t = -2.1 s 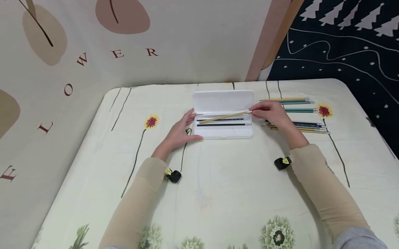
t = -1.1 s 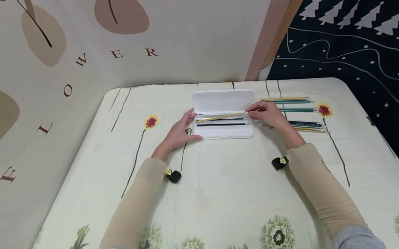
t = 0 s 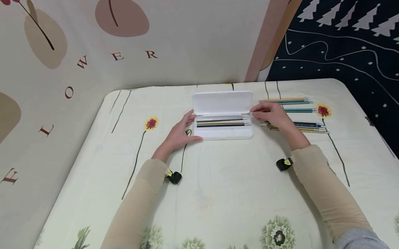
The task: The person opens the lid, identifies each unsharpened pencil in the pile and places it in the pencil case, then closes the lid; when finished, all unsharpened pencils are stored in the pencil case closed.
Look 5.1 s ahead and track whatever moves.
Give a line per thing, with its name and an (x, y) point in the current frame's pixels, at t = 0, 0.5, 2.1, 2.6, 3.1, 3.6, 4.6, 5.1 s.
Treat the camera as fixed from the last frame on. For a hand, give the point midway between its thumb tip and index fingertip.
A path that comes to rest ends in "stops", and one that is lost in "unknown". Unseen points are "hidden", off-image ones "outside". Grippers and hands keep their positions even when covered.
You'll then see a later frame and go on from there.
dark navy unsharpened pencil: (294, 123) (294, 123) (294, 123) (294, 123) (293, 123) (293, 120) (258, 114) (242, 115)
right hand: (247, 112) (261, 111) (315, 116) (314, 122) (313, 124) (319, 117) (282, 107) (264, 109)

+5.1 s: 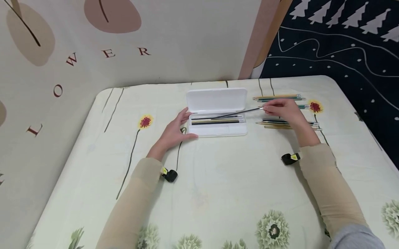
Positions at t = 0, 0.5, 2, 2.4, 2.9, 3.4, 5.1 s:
dark navy unsharpened pencil: (237, 113) (223, 115) (218, 119) stops
dark blue unsharpened pencil: (290, 122) (290, 122) (290, 122) (290, 122) (290, 122) (290, 122) (285, 108)
right hand: (258, 106) (244, 109) (261, 109) (272, 109) (285, 110) (298, 111) (310, 103)

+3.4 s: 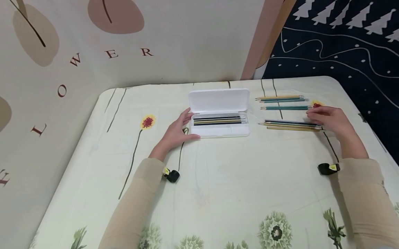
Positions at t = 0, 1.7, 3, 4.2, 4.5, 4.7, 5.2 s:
dark blue unsharpened pencil: (292, 122) (287, 109) (229, 115) (221, 118) stops
right hand: (301, 112) (313, 104) (250, 109) (242, 110) (239, 112) (240, 111) (257, 111)

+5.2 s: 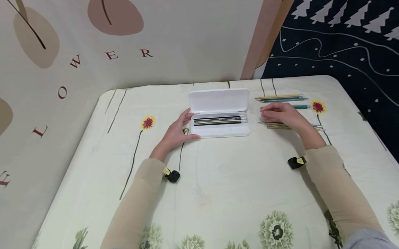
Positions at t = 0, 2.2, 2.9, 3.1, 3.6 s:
pale yellow unsharpened pencil: hidden hidden (233, 117) (224, 119) (221, 122)

